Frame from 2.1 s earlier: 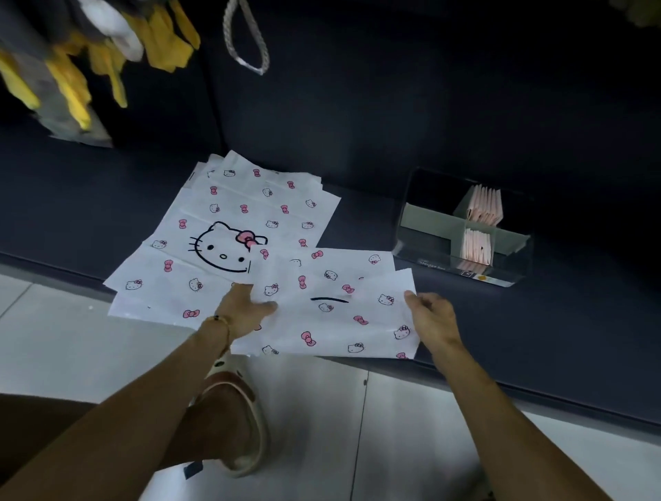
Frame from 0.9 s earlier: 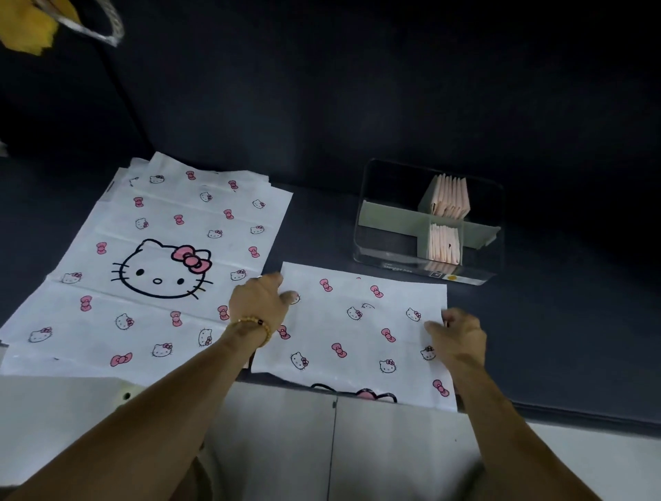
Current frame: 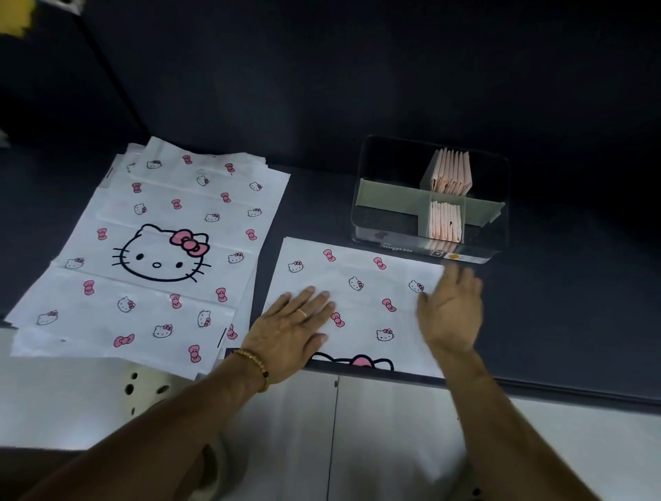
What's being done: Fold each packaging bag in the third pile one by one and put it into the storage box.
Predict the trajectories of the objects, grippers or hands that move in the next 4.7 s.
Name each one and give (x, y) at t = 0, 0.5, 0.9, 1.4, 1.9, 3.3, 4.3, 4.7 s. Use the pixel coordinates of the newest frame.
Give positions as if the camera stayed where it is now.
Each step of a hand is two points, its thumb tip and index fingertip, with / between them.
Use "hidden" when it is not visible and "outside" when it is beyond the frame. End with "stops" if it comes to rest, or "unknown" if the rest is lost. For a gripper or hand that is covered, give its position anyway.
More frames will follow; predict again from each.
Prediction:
white Hello Kitty packaging bag: (356, 305) (366, 306) (365, 308) (361, 307) (368, 298) (381, 312) (366, 314) (371, 315)
left hand: (325, 331)/(333, 296) (271, 329)/(285, 293) (322, 334)/(331, 299) (328, 338)/(340, 314) (327, 312)/(327, 312) (314, 316)/(318, 277) (327, 352)/(323, 312) (330, 346)/(323, 336)
right hand: (427, 294)/(444, 271) (335, 330)/(346, 294) (359, 341)/(364, 305) (420, 374)/(422, 370) (429, 351)/(428, 344) (326, 307)/(332, 273) (419, 326)/(423, 304) (352, 355)/(356, 354)

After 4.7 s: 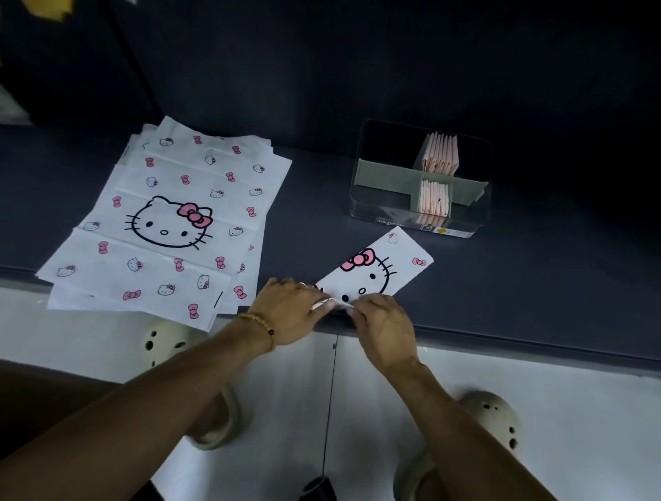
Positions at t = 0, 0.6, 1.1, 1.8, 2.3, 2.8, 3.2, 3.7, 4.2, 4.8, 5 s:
white Hello Kitty packaging bag: (367, 276) (354, 279) (360, 283) (373, 274) (374, 272) (351, 305) (353, 294) (354, 291) (363, 290) (348, 288) (348, 286)
left hand: (332, 300)/(325, 295) (333, 286)/(325, 298) (349, 287)/(360, 259) (375, 281)/(387, 257) (360, 262)/(362, 229) (351, 293)/(355, 276) (339, 316)/(343, 304) (342, 287)/(343, 266) (357, 287)/(359, 263) (327, 280)/(335, 255) (316, 269)/(319, 251)
right hand: (350, 310)/(353, 311) (377, 288)/(377, 294) (382, 274)/(382, 279) (392, 290)/(402, 267) (386, 293)/(402, 271) (367, 350)/(369, 305) (377, 320)/(376, 301) (370, 277)/(378, 292) (375, 287)/(373, 267) stops

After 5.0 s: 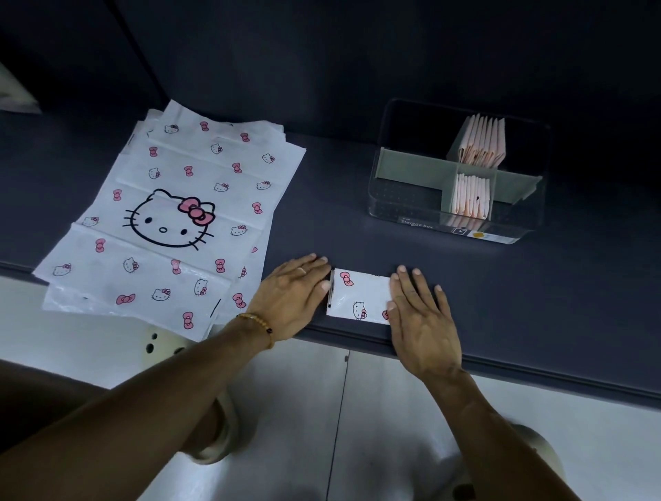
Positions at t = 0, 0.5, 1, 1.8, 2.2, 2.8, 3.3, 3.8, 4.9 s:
white Hello Kitty packaging bag: (362, 296) (366, 295) (429, 184) (406, 186) (416, 193) stops
white Hello Kitty packaging bag: (170, 218) (170, 218) (170, 218) (170, 218) (170, 218) (175, 226) (295, 256) (314, 273) (366, 295)
left hand: (324, 278)/(330, 257) (365, 282)/(360, 276) (362, 177)/(362, 180) (321, 212)/(328, 211) (145, 244)/(155, 239) (145, 308)/(132, 262) (222, 267)/(225, 276) (257, 248)/(249, 255) (290, 276)/(272, 284)
right hand: (393, 303)/(396, 274) (393, 294)/(399, 268) (457, 183)/(444, 207) (401, 177)/(407, 175) (228, 236)/(239, 220) (193, 277)/(191, 283) (361, 264)/(367, 291) (377, 321)/(384, 284) (456, 306)/(453, 317)

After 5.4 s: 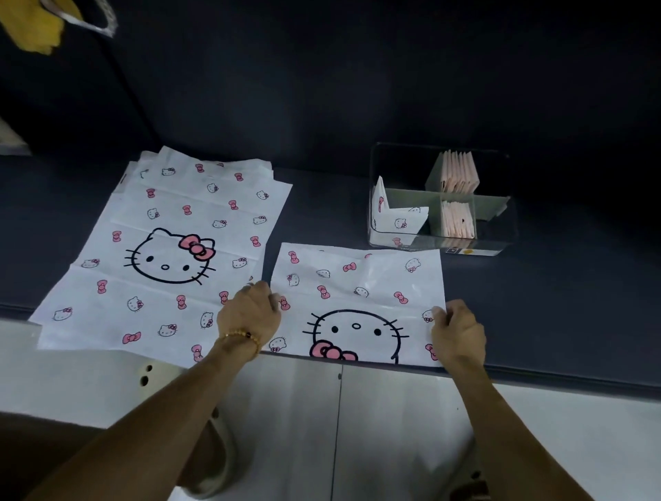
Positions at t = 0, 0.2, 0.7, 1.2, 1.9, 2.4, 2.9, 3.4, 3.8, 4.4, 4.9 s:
white Hello Kitty packaging bag: (356, 306) (358, 302) (356, 302) (359, 301) (362, 299) (360, 299) (361, 291) (364, 312) stops
left hand: (272, 286)/(263, 292) (272, 285)/(265, 292) (295, 255)/(302, 255) (321, 298)/(321, 275) (333, 330)/(331, 289) (337, 332)/(334, 297) (324, 324)/(336, 296) (295, 292)/(286, 297) (300, 285)/(281, 292) (319, 319)/(328, 283) (318, 318)/(323, 279)
right hand: (439, 306)/(442, 317) (443, 302)/(446, 311) (437, 304)/(443, 312) (436, 302)/(445, 312) (348, 332)/(349, 303) (414, 353)/(409, 352) (403, 349)/(407, 323) (442, 312)/(453, 325) (442, 305)/(451, 318) (444, 303)/(460, 301) (358, 314)/(364, 285)

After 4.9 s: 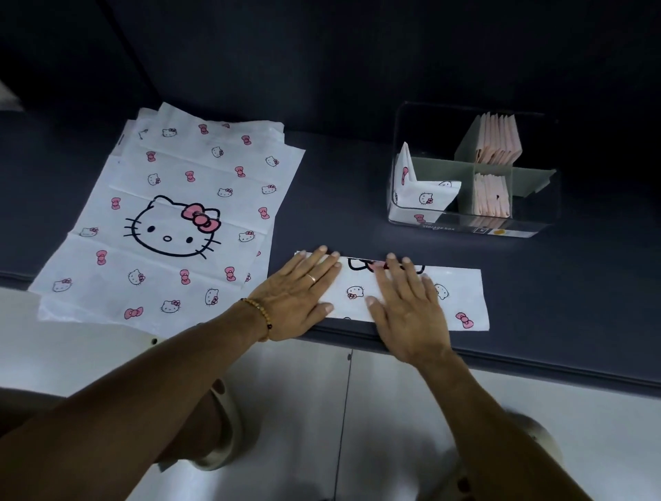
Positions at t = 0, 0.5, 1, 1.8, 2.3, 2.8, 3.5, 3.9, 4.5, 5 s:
white Hello Kitty packaging bag: (382, 292) (386, 294) (376, 290) (379, 291) (378, 291) (380, 293) (376, 292) (380, 292) (351, 307) (352, 292)
left hand: (330, 300)/(337, 258) (332, 307)/(336, 264) (313, 335)/(336, 314) (356, 288)/(345, 305) (359, 288)/(361, 256) (356, 308)/(349, 286) (400, 305)/(416, 274) (350, 282)/(350, 243) (351, 361)/(347, 305) (326, 287)/(308, 312)
right hand: (374, 298)/(381, 265) (452, 304)/(464, 280) (373, 344)/(371, 321) (410, 295)/(411, 309) (408, 273)/(416, 272) (405, 314)/(417, 285) (406, 316)/(418, 280) (403, 319)/(417, 283) (370, 372)/(370, 318) (380, 295)/(388, 308)

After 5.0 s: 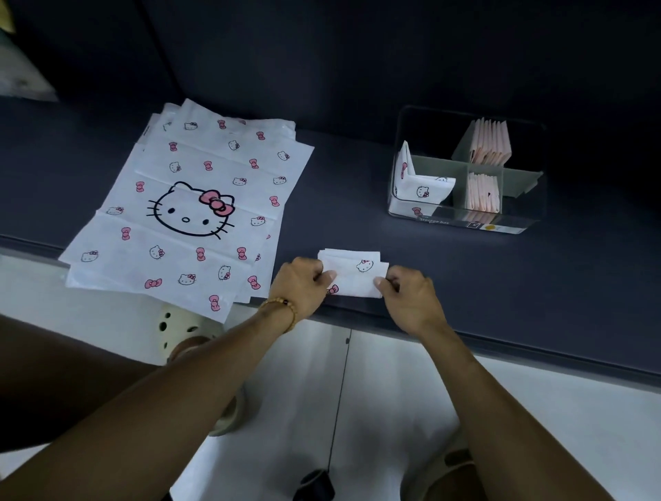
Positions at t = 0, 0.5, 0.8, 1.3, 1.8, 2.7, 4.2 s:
white Hello Kitty packaging bag: (352, 274) (358, 276) (359, 276) (359, 276) (351, 273) (471, 198) (402, 162)
left hand: (329, 268)/(311, 289) (346, 277)/(354, 251) (345, 276)/(349, 246) (346, 274)/(362, 250) (339, 260)/(336, 235) (412, 183)/(410, 164) (197, 209)/(204, 205)
right hand: (378, 277)/(385, 289) (369, 266)/(377, 277) (374, 279)/(377, 257) (375, 281)/(377, 256) (371, 282)/(376, 253) (494, 209)/(486, 210) (307, 197)/(302, 192)

